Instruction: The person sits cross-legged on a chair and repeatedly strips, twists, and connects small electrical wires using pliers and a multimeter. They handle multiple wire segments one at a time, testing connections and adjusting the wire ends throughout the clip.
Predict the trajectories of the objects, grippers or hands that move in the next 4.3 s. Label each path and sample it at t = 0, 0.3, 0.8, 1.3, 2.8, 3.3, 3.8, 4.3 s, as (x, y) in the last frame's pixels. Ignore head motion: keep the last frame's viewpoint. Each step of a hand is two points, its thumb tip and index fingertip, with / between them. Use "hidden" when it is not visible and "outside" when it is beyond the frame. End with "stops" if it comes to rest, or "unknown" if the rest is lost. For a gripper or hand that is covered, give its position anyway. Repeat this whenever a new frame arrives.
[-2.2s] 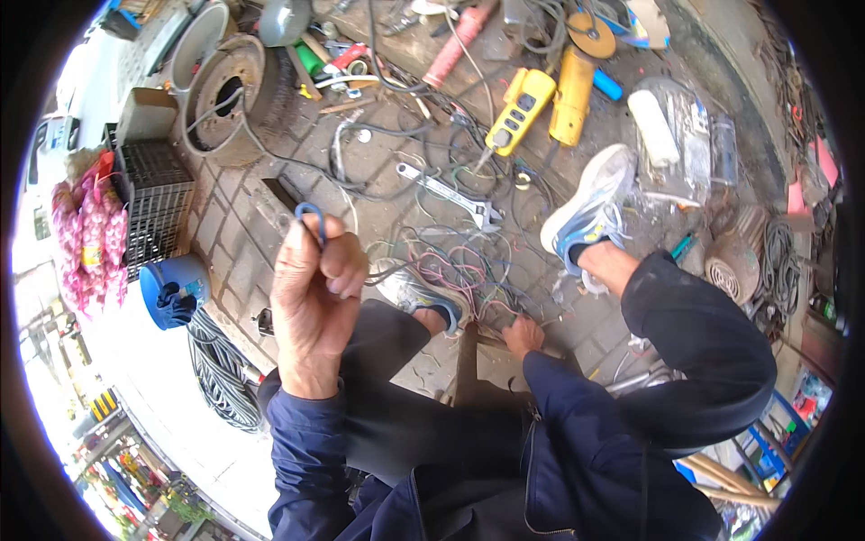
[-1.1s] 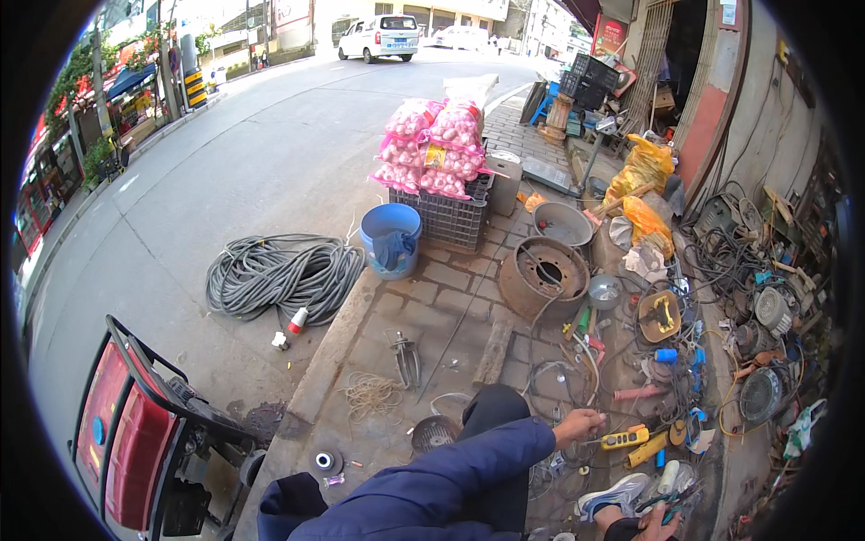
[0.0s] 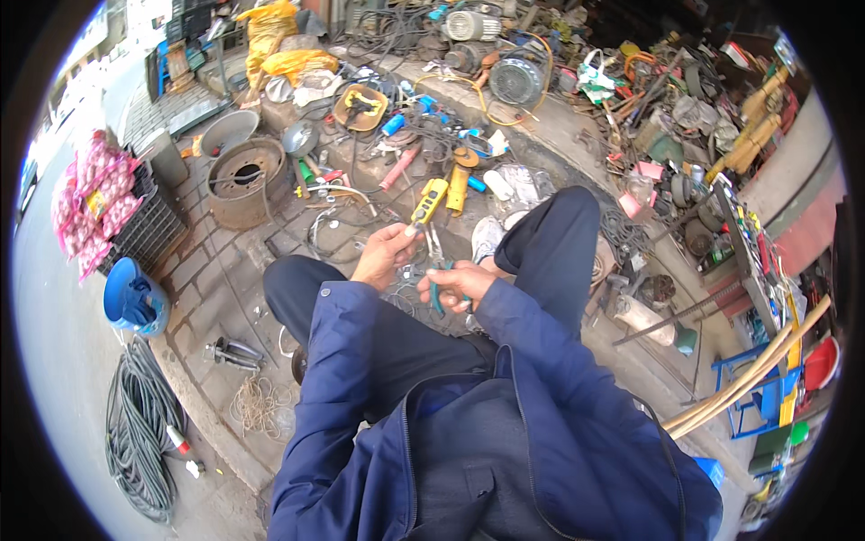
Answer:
teal-handled pliers: (437, 269) (418, 277) (423, 274) (438, 281) (446, 274) (447, 292) hidden hidden
short blue insulated wire: (412, 233) (417, 232) (413, 244) (432, 261) (437, 263) (383, 207) (358, 203) (390, 210)
left hand: (412, 229)/(418, 237) (413, 232)/(413, 242) (409, 250)/(411, 247) (435, 263)/(433, 264) (436, 267)/(434, 266) (381, 210)/(386, 218) (361, 209)/(370, 208) (382, 206)/(392, 207)
right hand: (430, 272)/(423, 287) (419, 277)/(414, 293) (421, 282)/(417, 294) (437, 292)/(430, 294) (430, 287)/(443, 303) (436, 298)/(445, 308) (458, 311)/(449, 305) (387, 262)/(391, 252)

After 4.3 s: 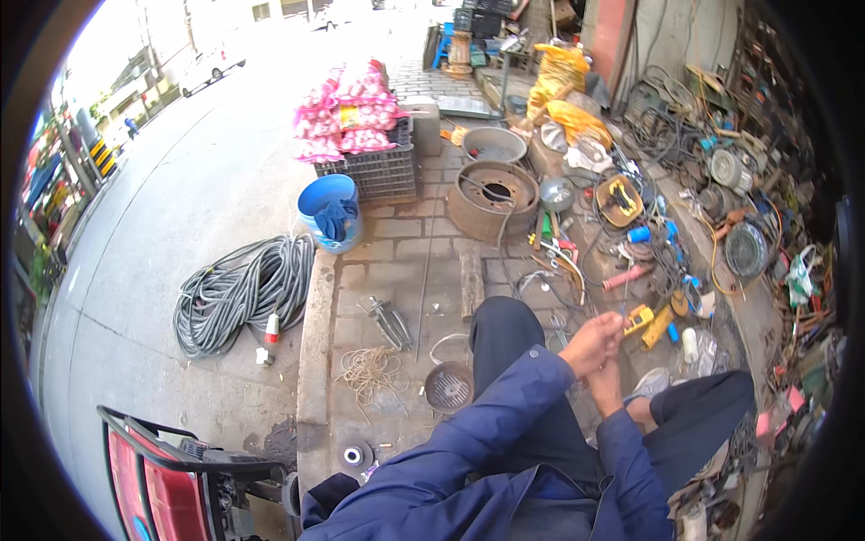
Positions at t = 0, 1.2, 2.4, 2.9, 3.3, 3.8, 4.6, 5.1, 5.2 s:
short blue insulated wire: (623, 322) (610, 341) (621, 326) (606, 351) (621, 349) (611, 355) (620, 362) stops
left hand: (620, 315)/(625, 320) (587, 300)/(586, 302) (616, 335)/(620, 344) (590, 317)/(600, 321) (610, 332)/(613, 337) (613, 343)/(610, 349) (621, 363)/(612, 369) stops
right hand: (586, 358)/(591, 351) (649, 318)/(651, 319) (625, 332)/(623, 329) (645, 346)/(643, 348) (633, 354)/(633, 355) (615, 360)/(614, 361) (624, 361)/(620, 363) stops

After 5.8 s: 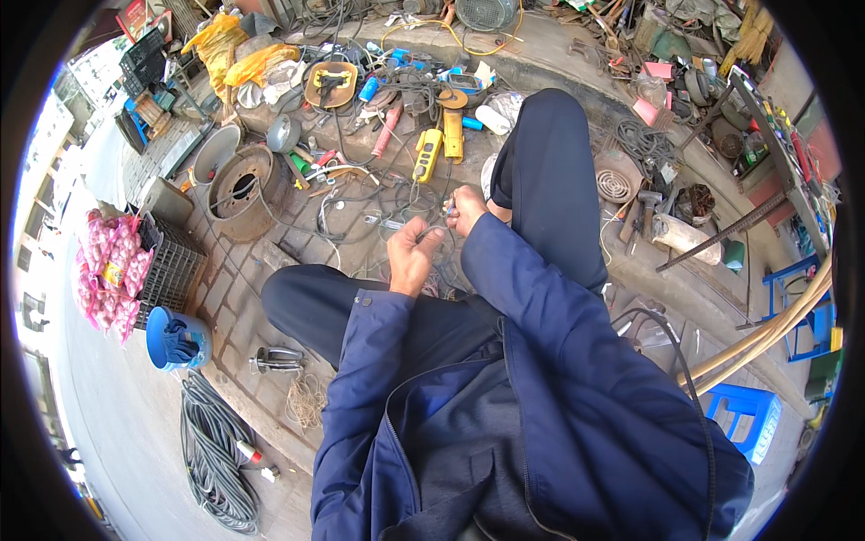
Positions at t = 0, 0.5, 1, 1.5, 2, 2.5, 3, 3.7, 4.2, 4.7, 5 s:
short blue insulated wire: (438, 227) (410, 215) (401, 221) (398, 209) (453, 222) (472, 246) (398, 219) (394, 227) (429, 228) (406, 239) (368, 243)
left hand: (438, 232)/(428, 242) (394, 214)/(392, 222) (384, 212)/(382, 219) (382, 205)/(392, 209) (449, 230)/(457, 237) (456, 270)/(458, 285) (367, 206)/(376, 210) (364, 201)/(376, 206) (414, 208)/(427, 211) (349, 222)/(361, 217) (323, 228)/(333, 222)
right hand: (456, 194)/(452, 198) (431, 193)/(424, 212) (412, 201)/(406, 220) (415, 207)/(412, 218) (462, 205)/(461, 210) (483, 198)/(477, 207) (406, 232)/(403, 250) (403, 246)/(404, 252) (419, 212)/(419, 224) (456, 193)/(451, 206) (459, 222)/(462, 224)

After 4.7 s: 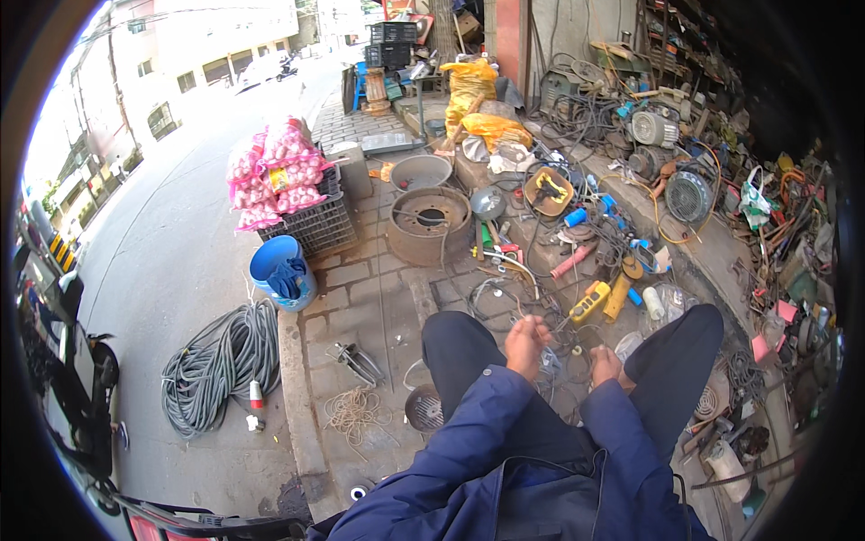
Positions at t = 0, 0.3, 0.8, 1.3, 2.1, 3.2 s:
short blue insulated wire: (551, 357) (531, 342) (547, 351) (555, 365) (581, 404) (548, 336)
left hand: (529, 317)/(539, 320) (509, 308)/(517, 309) (528, 314)/(534, 308) (537, 316)/(546, 312) (557, 407)/(562, 415) (504, 305)/(511, 305)
right hand: (603, 346)/(593, 353) (587, 368)/(586, 371) (543, 360)/(546, 345) (557, 345)/(556, 346) (610, 368)/(604, 370) (564, 348)/(556, 352)

